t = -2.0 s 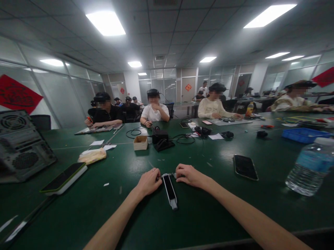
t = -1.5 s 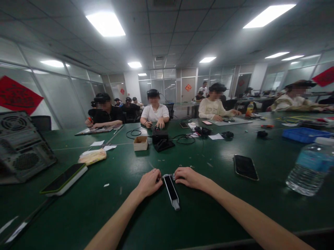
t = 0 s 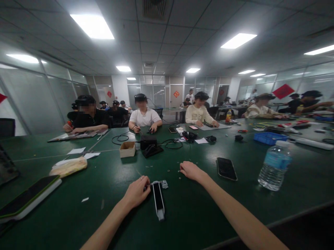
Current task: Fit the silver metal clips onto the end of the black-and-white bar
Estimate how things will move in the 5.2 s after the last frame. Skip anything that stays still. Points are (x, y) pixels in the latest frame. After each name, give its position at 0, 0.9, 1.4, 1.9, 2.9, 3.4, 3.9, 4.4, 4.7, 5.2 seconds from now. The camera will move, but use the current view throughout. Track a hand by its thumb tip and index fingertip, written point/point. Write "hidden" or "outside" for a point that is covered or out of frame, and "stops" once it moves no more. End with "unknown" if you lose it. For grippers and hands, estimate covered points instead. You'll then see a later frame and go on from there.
right hand: (182, 171)/(182, 171) (171, 171)/(169, 172) (165, 182)/(162, 182) (164, 182)/(162, 181) (164, 181)/(162, 183) (164, 183)/(162, 182) (164, 184)/(162, 182) (164, 182)/(162, 183) stops

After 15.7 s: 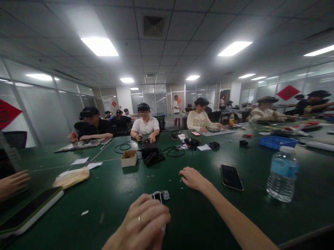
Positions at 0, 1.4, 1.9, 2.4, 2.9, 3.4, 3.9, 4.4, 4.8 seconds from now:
left hand: (150, 230)/(165, 224) (156, 196)/(157, 196) (149, 190)/(150, 191) (149, 191)/(151, 191) (149, 191)/(151, 191) (156, 196)/(157, 195) (146, 193)/(150, 193) (148, 196)/(150, 197) (147, 196)/(151, 196)
right hand: (182, 178)/(179, 176) (159, 196)/(158, 195) (180, 178)/(179, 180) (171, 182)/(171, 183) (173, 180)/(174, 182) (159, 194)/(157, 195) (166, 189)/(165, 190) (165, 193)/(164, 193) (165, 193)/(163, 194)

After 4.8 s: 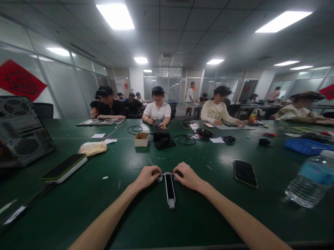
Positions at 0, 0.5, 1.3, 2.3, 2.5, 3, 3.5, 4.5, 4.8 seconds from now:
right hand: (175, 174)/(174, 174) (176, 174)/(174, 175) (175, 175)/(174, 175) (188, 166)/(187, 166) (182, 169)/(180, 169) (176, 175)/(175, 172) stops

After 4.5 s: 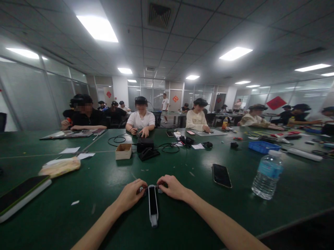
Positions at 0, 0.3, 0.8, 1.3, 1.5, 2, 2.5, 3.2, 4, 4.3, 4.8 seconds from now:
left hand: (145, 190)/(147, 190) (144, 190)/(147, 189) (144, 190)/(148, 189) (144, 190)/(147, 190) (143, 190)/(147, 190) (144, 191)/(147, 190) (143, 191)/(147, 190) (141, 188)/(146, 186) (152, 187)/(155, 190) (152, 187)/(154, 191) (154, 189)/(156, 192)
right hand: (160, 187)/(157, 186) (160, 186)/(158, 186) (160, 188)/(159, 186) (160, 186)/(159, 187) (160, 186)/(159, 186) (160, 188)/(159, 188) (163, 187)/(160, 187) (174, 186)/(172, 187) (155, 187)/(154, 187) (154, 188)/(154, 188) (154, 191)/(153, 189)

